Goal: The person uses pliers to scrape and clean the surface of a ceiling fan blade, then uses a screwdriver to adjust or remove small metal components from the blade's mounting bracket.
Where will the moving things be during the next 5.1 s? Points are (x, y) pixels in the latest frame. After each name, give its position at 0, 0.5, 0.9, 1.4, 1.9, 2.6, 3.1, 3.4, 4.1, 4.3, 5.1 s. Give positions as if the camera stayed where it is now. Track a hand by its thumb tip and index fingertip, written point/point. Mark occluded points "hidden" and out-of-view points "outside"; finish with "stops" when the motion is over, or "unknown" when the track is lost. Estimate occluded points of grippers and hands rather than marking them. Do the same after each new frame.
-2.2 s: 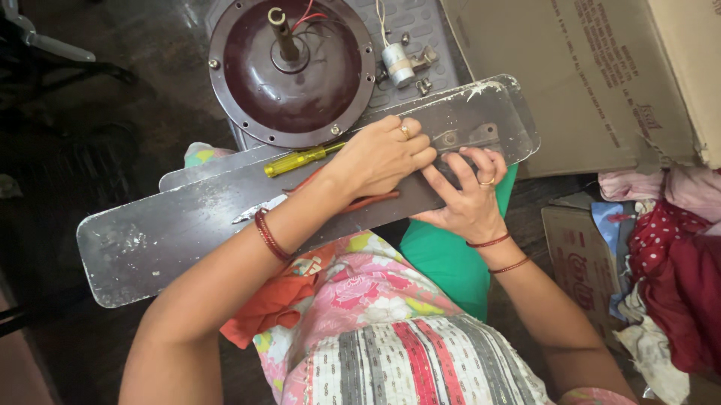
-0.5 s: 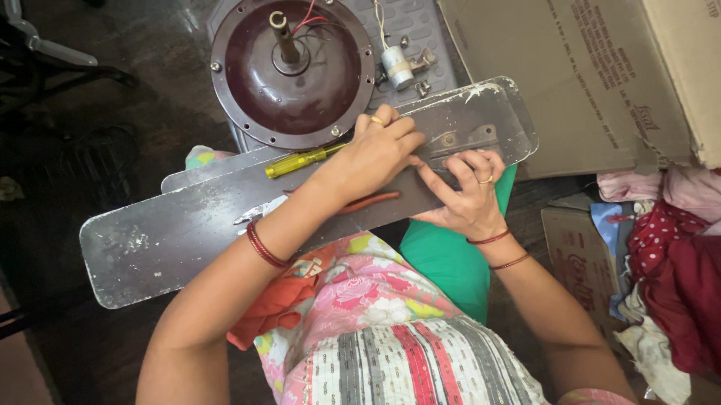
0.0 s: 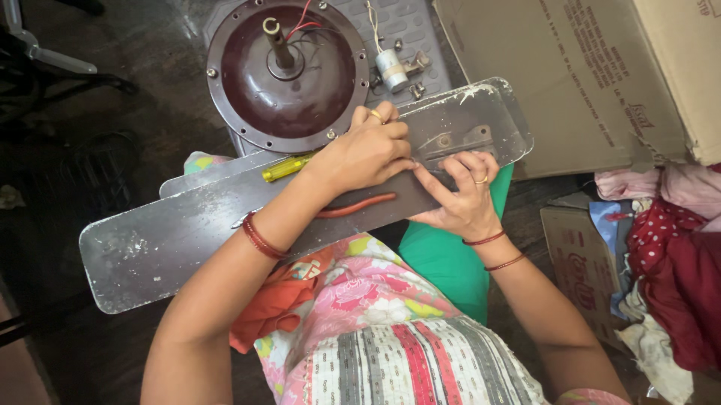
left hand: (410, 171)/(407, 159) (401, 169)/(414, 163) (409, 174)/(410, 162) (403, 170)/(417, 163) (409, 169)/(414, 163) (413, 169)/(414, 159) (409, 171)/(415, 153) (408, 168)/(419, 161) (405, 170)/(418, 165) (407, 164)/(416, 162) (388, 237)/(379, 158)
right hand: (402, 211)/(417, 169) (402, 211)/(417, 170) (404, 212)/(418, 170) (404, 212)/(418, 170) (404, 212)/(418, 170) (405, 213)/(421, 170) (404, 212)/(419, 169) (404, 213)/(419, 170) (404, 211)/(418, 170) (404, 211)/(418, 170) (412, 164)/(421, 156)

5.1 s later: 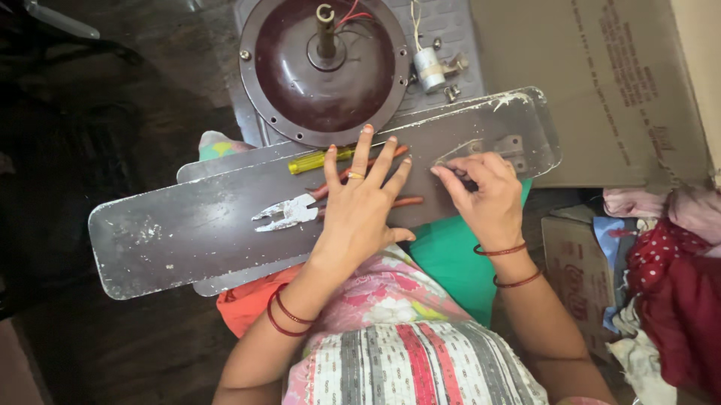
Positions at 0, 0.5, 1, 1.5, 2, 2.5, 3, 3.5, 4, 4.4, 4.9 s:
red-handled pliers: (313, 202) (313, 202) (313, 202) (313, 202) (313, 202) (313, 202) (322, 202) (544, 220) (576, 164) (566, 148) (551, 137)
left hand: (406, 242)/(407, 162) (402, 238)/(407, 163) (405, 238)/(428, 168) (405, 239)/(428, 169) (394, 246)/(404, 175) (299, 246)/(262, 189) (320, 230)/(302, 190) (461, 249)/(448, 169) (478, 188)/(473, 150) (460, 196)/(430, 131) (462, 197)/(430, 132)
right hand: (440, 171)/(450, 165) (437, 171)/(445, 161) (443, 165)/(444, 155) (462, 161)/(456, 149) (510, 153)/(518, 153) (408, 195)/(415, 181) (399, 219)/(409, 200) (640, 246)/(606, 192) (715, 207)/(665, 139) (708, 191)/(631, 121) (685, 175)/(592, 113)

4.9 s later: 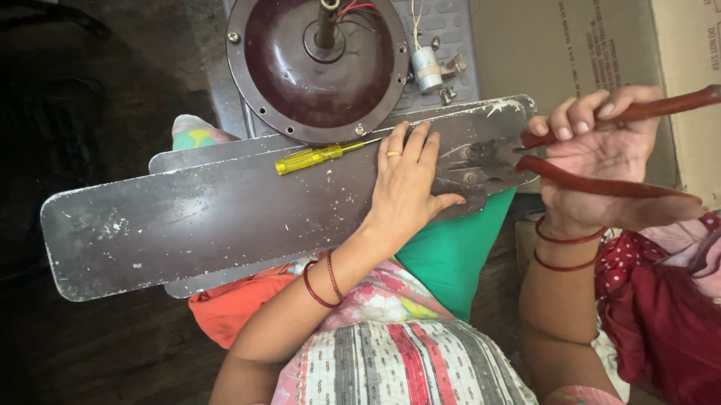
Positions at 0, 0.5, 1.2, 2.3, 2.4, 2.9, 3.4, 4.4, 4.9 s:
red-handled pliers: (569, 155) (558, 147) (557, 140) (565, 131) (566, 131) (570, 137) (578, 158) (618, 155) (636, 159)
left hand: (459, 204)/(433, 134) (458, 203)/(441, 138) (459, 203)/(454, 142) (461, 182)/(462, 145) (462, 182)/(461, 145) (460, 183)/(461, 146) (472, 172)/(471, 111) (574, 191)/(668, 84) (623, 199)/(636, 78)
right hand: (691, 206)/(602, 133) (658, 142)/(595, 117) (667, 134)/(579, 107) (582, 145)/(592, 100) (580, 148)/(593, 102) (567, 172)/(566, 135) (633, 154)/(539, 189) (551, 212)/(593, 111) (552, 159)/(573, 84)

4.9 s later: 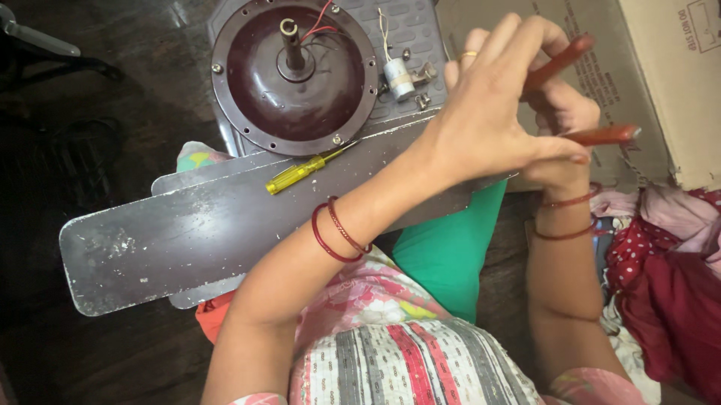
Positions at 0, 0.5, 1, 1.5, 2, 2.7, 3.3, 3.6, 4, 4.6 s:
red-handled pliers: (546, 107) (535, 100) (551, 100) (545, 103) (552, 98) (562, 88) (551, 94) (551, 96) (545, 106) (529, 105)
left hand: (577, 158)/(559, 46) (581, 132)/(619, 27) (603, 146)/(593, 43) (585, 158)/(580, 49) (594, 119)/(629, 38) (639, 101)/(567, 3) (588, 115)/(545, 72) (607, 106)/(537, 73) (603, 93)/(524, 76) (595, 129)/(620, 51)
right hand: (503, 130)/(515, 62) (486, 98)/(488, 50) (485, 123)/(508, 76) (493, 129)/(504, 100) (493, 108)/(497, 67) (488, 136)/(520, 82) (494, 117)/(490, 93) (497, 118)/(511, 78) (496, 113)/(514, 92) (521, 101)/(491, 74)

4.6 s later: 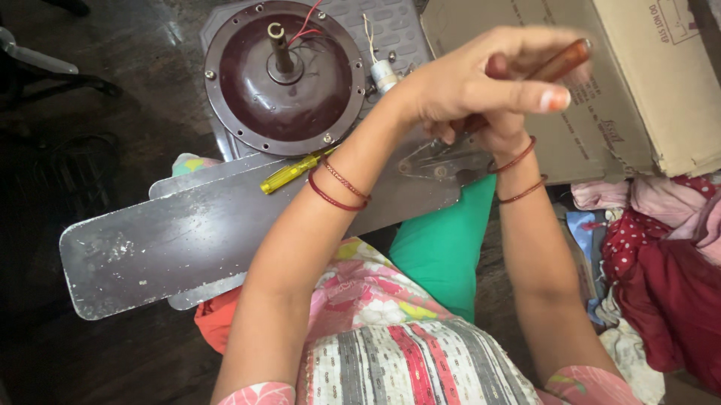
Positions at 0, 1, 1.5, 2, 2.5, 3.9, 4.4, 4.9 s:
red-handled pliers: (507, 96) (529, 94) (485, 99) (476, 92) (493, 123) (500, 123) (505, 102) (495, 99)
left hand: (566, 113)/(588, 38) (580, 143)/(528, 74) (515, 120)/(544, 16) (510, 136)/(512, 32) (553, 149)/(565, 50) (577, 157)/(608, 97) (583, 130)/(542, 27) (545, 140)/(524, 43)
right hand: (500, 92)/(470, 69) (555, 89)/(502, 68) (560, 51)/(457, 100) (439, 128)/(469, 54) (460, 132)/(444, 137) (450, 127)/(458, 99) (456, 150)/(494, 79) (455, 130)/(467, 68)

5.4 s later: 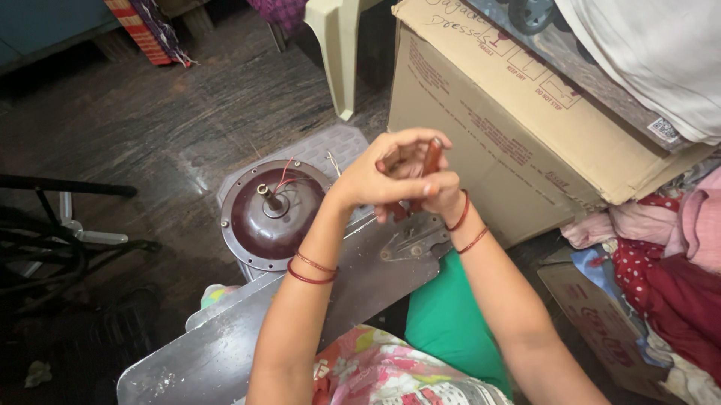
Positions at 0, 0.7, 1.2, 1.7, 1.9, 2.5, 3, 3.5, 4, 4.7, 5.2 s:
red-handled pliers: (412, 189) (426, 181) (437, 183) (432, 178) (434, 179) (427, 180) (428, 183) (350, 247) stops
left hand: (428, 191)/(444, 148) (469, 188)/(411, 132) (396, 191)/(387, 158) (390, 220)/(378, 181) (397, 260)/(387, 219) (397, 275)/(388, 216) (399, 270)/(377, 208) (357, 272)/(337, 260) (359, 279)/(335, 261) (361, 279)/(340, 268) (360, 278)/(341, 268)
right hand: (427, 186)/(385, 160) (434, 172)/(397, 145) (458, 193)/(419, 177) (455, 183)/(413, 169) (461, 176)/(421, 165) (459, 175)/(420, 154) (432, 171)/(412, 146) (407, 179)/(394, 181) (402, 216)/(411, 208) (404, 217)/(408, 206) (405, 215)/(409, 200)

